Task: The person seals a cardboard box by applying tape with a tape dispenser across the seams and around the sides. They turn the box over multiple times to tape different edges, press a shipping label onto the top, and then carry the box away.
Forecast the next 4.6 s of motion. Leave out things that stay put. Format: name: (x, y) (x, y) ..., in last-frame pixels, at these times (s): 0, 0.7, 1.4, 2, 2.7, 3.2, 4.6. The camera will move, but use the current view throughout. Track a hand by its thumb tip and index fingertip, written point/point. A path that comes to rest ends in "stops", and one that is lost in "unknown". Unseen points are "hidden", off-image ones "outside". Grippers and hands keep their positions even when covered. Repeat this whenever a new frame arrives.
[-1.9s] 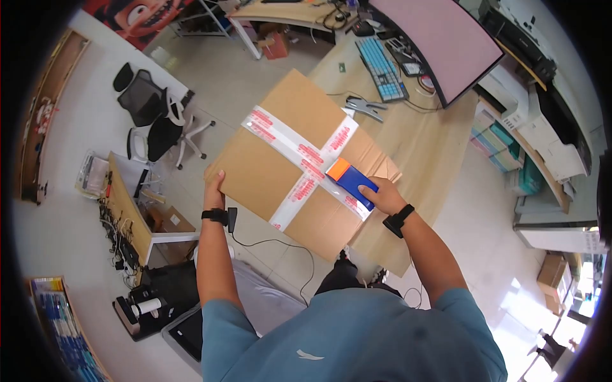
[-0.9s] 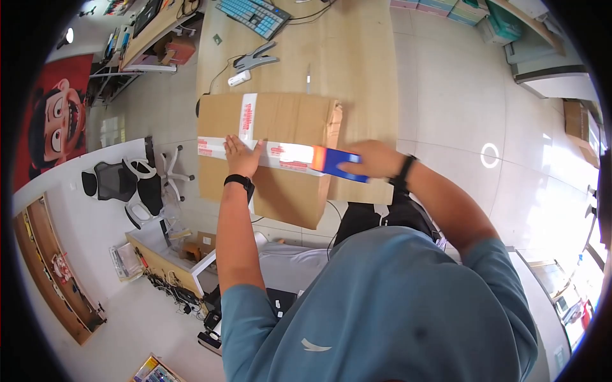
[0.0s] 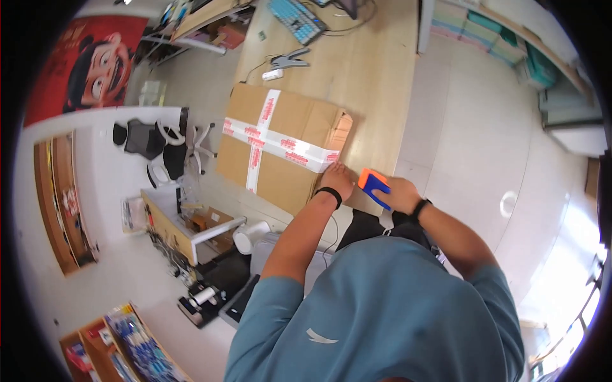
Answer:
brown cardboard box: (282, 148) (282, 148) (282, 148) (282, 148) (282, 148) (287, 142) (239, 150)
blue and orange tape dispenser: (375, 187) (307, 225) (276, 172) (284, 171) (363, 200) (357, 193) (297, 183)
left hand: (351, 182)/(343, 167) (283, 210)/(295, 210) (219, 125)/(222, 127) (242, 128)/(225, 124) (272, 156)/(250, 143) (300, 201)/(300, 193) (185, 195)/(180, 189)
right hand: (375, 194)/(385, 189) (320, 234)/(317, 220) (278, 177)/(287, 177) (286, 176)/(293, 174) (366, 206)/(376, 205) (359, 197)/(370, 196) (299, 189)/(313, 185)

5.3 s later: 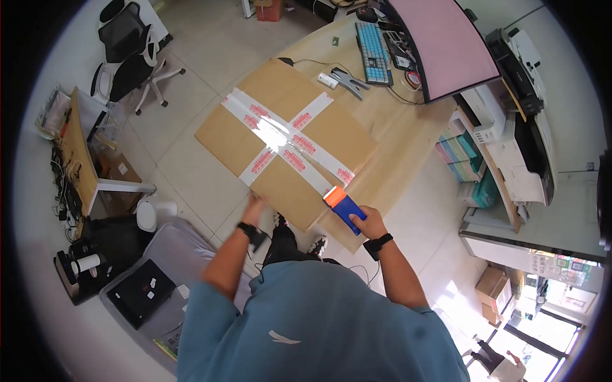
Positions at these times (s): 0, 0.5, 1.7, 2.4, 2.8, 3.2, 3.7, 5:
brown cardboard box: (285, 141) (308, 157) (267, 135) (295, 149) stops
blue and orange tape dispenser: (345, 209) (389, 245) (321, 191) (324, 189) (369, 221) (349, 202) (376, 204) (371, 190)
left hand: (265, 194)/(260, 185) (296, 225)/(315, 225) (179, 151)/(174, 138) (298, 154)/(282, 132) unknown
right hand: (350, 216)/(353, 216) (399, 257)/(399, 254) (331, 201)/(334, 199) (335, 196)/(338, 194) (375, 228)/(383, 226) (357, 216)/(361, 213) (378, 221)/(383, 218) (330, 254)/(330, 251)

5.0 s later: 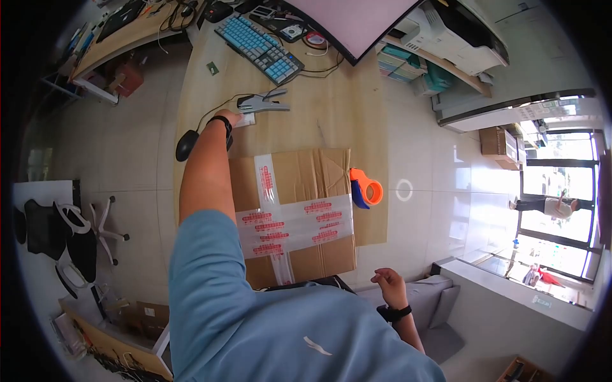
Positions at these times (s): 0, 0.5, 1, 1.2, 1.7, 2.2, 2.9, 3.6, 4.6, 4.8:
white shipping label: (246, 120) (255, 116) (297, 298) (326, 331) (355, 344) (347, 337) (280, 271) (273, 219) stops
white label backing paper: hidden hidden hidden hidden hidden hidden (285, 275) (273, 250) (300, 290) (281, 282)
left hand: (244, 115)/(232, 125) (251, 111)/(243, 114) (281, 298)/(282, 290) (312, 332)/(312, 327) (343, 343)/(337, 339) (349, 341)/(340, 341) (273, 271)/(271, 272) (267, 210)/(274, 194) (303, 290)/(307, 272) (284, 279)/(286, 278)
right hand: (378, 276)/(376, 273) (372, 274)/(369, 271) (360, 291)/(355, 283) (353, 322)/(345, 319) (369, 342)/(365, 340) (356, 337)/(352, 336) (293, 279)/(290, 276) (278, 254)/(277, 259) (315, 288)/(314, 278) (362, 259)/(357, 251)

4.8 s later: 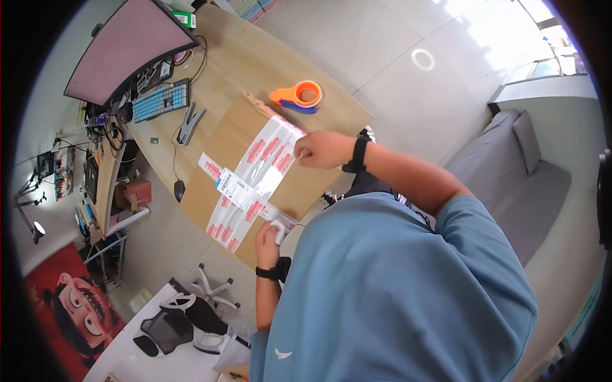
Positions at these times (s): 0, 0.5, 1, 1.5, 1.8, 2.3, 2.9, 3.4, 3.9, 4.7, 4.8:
blue and orange tape dispenser: (297, 97) (297, 97) (297, 97) (297, 98) (297, 97) (292, 113) (259, 143) (220, 121) (230, 129) (253, 96) (269, 81)
white label backing paper: (278, 230) (318, 218) (312, 245) hidden hidden hidden hidden hidden hidden hidden hidden
left hand: (277, 227)/(283, 225) (315, 209)/(309, 205) (302, 253)/(312, 251) (260, 264)/(269, 260) (251, 231)/(259, 224) (247, 155)/(271, 147) (230, 183)/(240, 174) (180, 231)/(188, 232) (206, 210)/(212, 208) (189, 189)/(195, 202) (192, 189)/(198, 202)
right hand: (303, 163)/(301, 158) (356, 96)/(355, 98) (311, 141)/(308, 133) (304, 122)/(307, 113) (304, 111)/(303, 102) (305, 84)/(305, 88) (259, 117)/(260, 120) (202, 125)/(214, 122) (214, 136)/(221, 130) (240, 95)/(248, 89) (256, 80)/(262, 74)

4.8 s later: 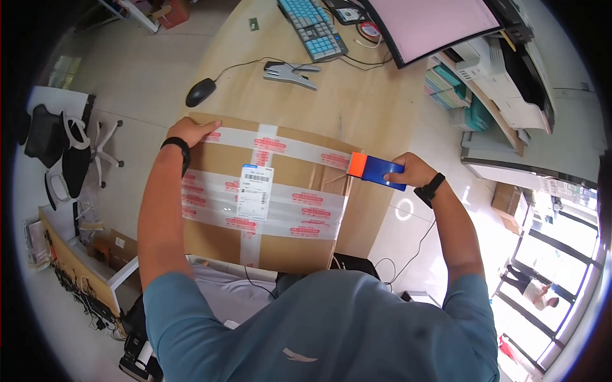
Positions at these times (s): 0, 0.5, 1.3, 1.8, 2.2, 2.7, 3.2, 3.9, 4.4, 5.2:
brown cardboard box: (263, 194) (269, 198) (298, 215) (364, 294) (407, 327) (358, 293) (276, 235) (287, 221) (290, 224) (296, 234)
blue and orange tape dispenser: (377, 171) (368, 168) (408, 192) (490, 243) (456, 221) (459, 212) (367, 175) (330, 184) (411, 231) (385, 214)
white shipping label: (254, 192) (254, 192) (286, 206) hidden hidden hidden hidden hidden hidden hidden
left hand: (221, 125)/(205, 131) (212, 232)/(176, 236) (332, 300)/(334, 284) outside/(385, 353) (447, 318)/(444, 341) (385, 288)/(338, 305) (192, 194)/(149, 184) (235, 185)/(211, 191) (231, 180)/(206, 185) (289, 332)/(282, 327)
right hand: (386, 178)/(390, 177) (385, 180)/(388, 178) (436, 209)/(429, 206) (528, 261)/(508, 259) (525, 269)/(490, 236) (517, 249)/(495, 247) (402, 197)/(393, 195) (346, 194)/(349, 196) (428, 239)/(427, 237) (402, 224)/(402, 223)

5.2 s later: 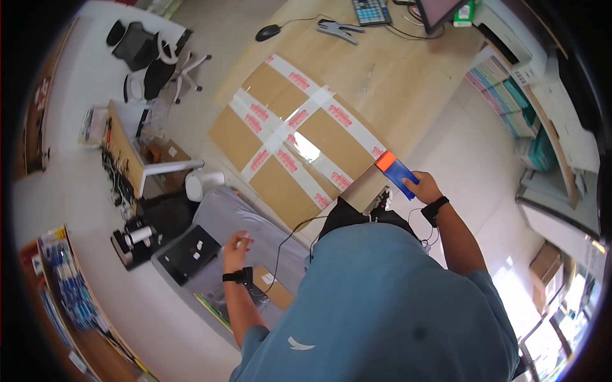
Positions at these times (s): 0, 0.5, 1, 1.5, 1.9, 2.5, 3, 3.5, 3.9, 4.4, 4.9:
brown cardboard box: (295, 143) (295, 143) (298, 147) (279, 169) (241, 139) (238, 100) (248, 91) (284, 128) stops
blue and orange tape dispenser: (396, 175) (397, 174) (402, 176) (407, 126) (288, 40) (322, 75) (312, 73) (309, 78) (323, 85) (404, 153) (388, 131)
white shipping label: hidden hidden hidden hidden (305, 157) (269, 117) (261, 100) (275, 115) (273, 108) stops
left hand: (248, 236)/(246, 233) (291, 250)/(282, 252) (286, 214)/(297, 207) (202, 254)/(239, 240) (215, 192)/(160, 179) (166, 120)/(144, 122) (170, 85)/(165, 90) (256, 105)/(241, 95) (322, 138)/(299, 96) (321, 139)/(301, 93) (364, 148)/(371, 128)
right hand: (403, 181)/(407, 184) (402, 179)/(404, 184) (408, 182)/(409, 186) (425, 144)/(418, 147) (293, 31)/(313, 64) (333, 82)/(334, 86) (318, 81)/(323, 82) (308, 75)/(322, 89) (324, 88)/(328, 93) (406, 161)/(413, 160) (391, 143)/(396, 144)

